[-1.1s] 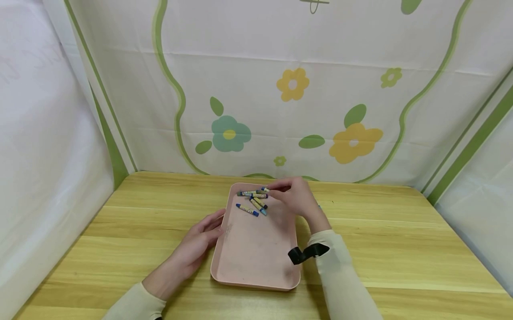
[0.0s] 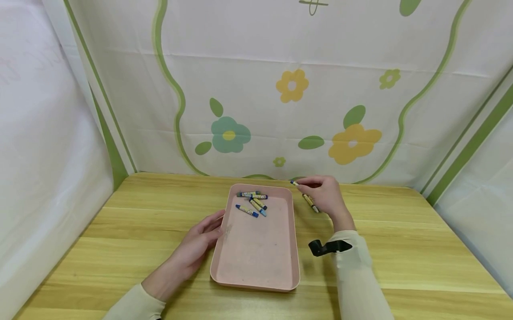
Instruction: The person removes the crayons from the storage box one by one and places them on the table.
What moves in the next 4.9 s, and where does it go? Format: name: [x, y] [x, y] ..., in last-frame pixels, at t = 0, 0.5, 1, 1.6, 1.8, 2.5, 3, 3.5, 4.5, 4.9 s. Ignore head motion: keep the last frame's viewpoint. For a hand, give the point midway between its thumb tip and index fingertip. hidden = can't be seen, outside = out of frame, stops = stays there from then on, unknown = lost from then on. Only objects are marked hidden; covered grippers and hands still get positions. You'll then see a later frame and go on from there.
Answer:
green crayon with yellow wrapper: [297, 185] [312, 184] [318, 183] [315, 195] [315, 197] [315, 200] stops
right hand: [298, 185] [313, 184] [319, 183] [316, 193] [315, 195] [316, 197] [312, 187] [303, 179] [271, 179] [263, 180]

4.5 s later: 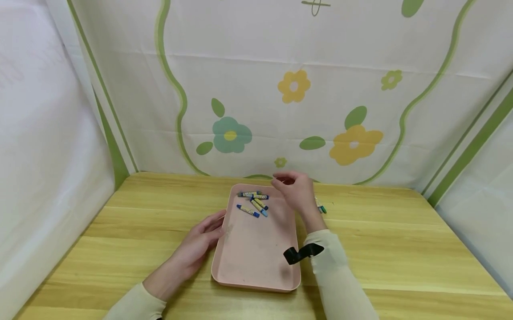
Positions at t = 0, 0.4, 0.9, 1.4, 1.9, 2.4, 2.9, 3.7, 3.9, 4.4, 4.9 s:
blue crayon with yellow wrapper: [248, 211] [248, 211] [248, 211] [248, 211] [248, 211] [246, 210] [245, 209] [245, 210] [245, 210] [243, 205] [245, 199]
right hand: [273, 179] [264, 180] [251, 184] [247, 193] [244, 202] [244, 206] [245, 210] [245, 212] [245, 212] [243, 207] [244, 202]

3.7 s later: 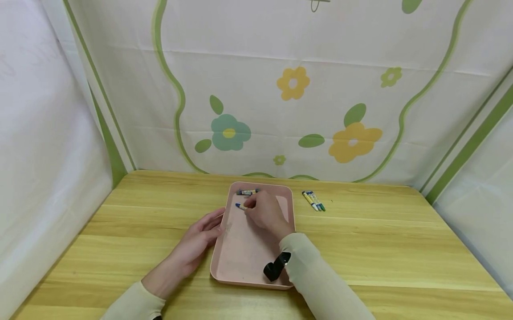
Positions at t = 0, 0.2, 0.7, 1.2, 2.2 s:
blue crayon with yellow wrapper: [244, 208] [243, 208] [242, 203] [244, 197] [248, 191]
right hand: [244, 210] [244, 210] [242, 205] [243, 200] [247, 192]

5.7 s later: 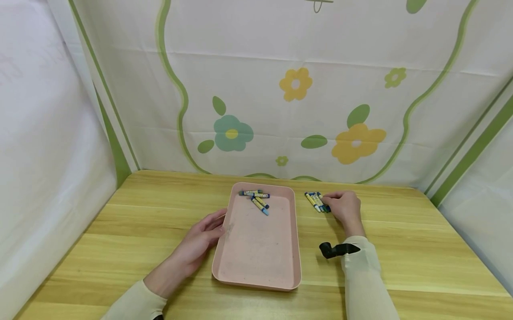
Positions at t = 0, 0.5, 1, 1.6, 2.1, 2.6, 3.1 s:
right hand: [324, 198] [324, 193] [321, 184] [313, 181] [303, 179] [288, 177] [270, 177]

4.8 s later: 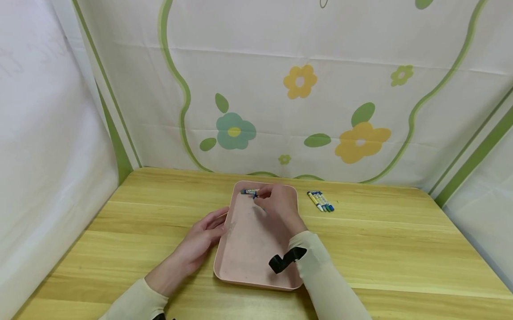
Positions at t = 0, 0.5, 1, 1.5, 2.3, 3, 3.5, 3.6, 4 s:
light blue crayon with yellow wrapper: [258, 201] [255, 202] [252, 205] [250, 210] [248, 202] [249, 193] [260, 187] [264, 185] [277, 183]
right hand: [255, 198] [251, 203] [249, 208] [248, 212] [245, 204] [246, 194] [258, 188] [261, 187] [274, 183]

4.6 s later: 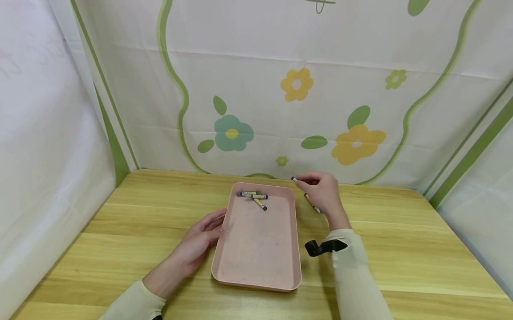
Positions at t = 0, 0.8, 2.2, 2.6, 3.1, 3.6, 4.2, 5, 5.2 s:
light blue crayon with yellow wrapper: [298, 182] [323, 183] [325, 200] stops
right hand: [297, 180] [323, 182] [325, 195] [325, 195] [326, 195] [319, 185] [293, 179] [270, 179] [266, 180]

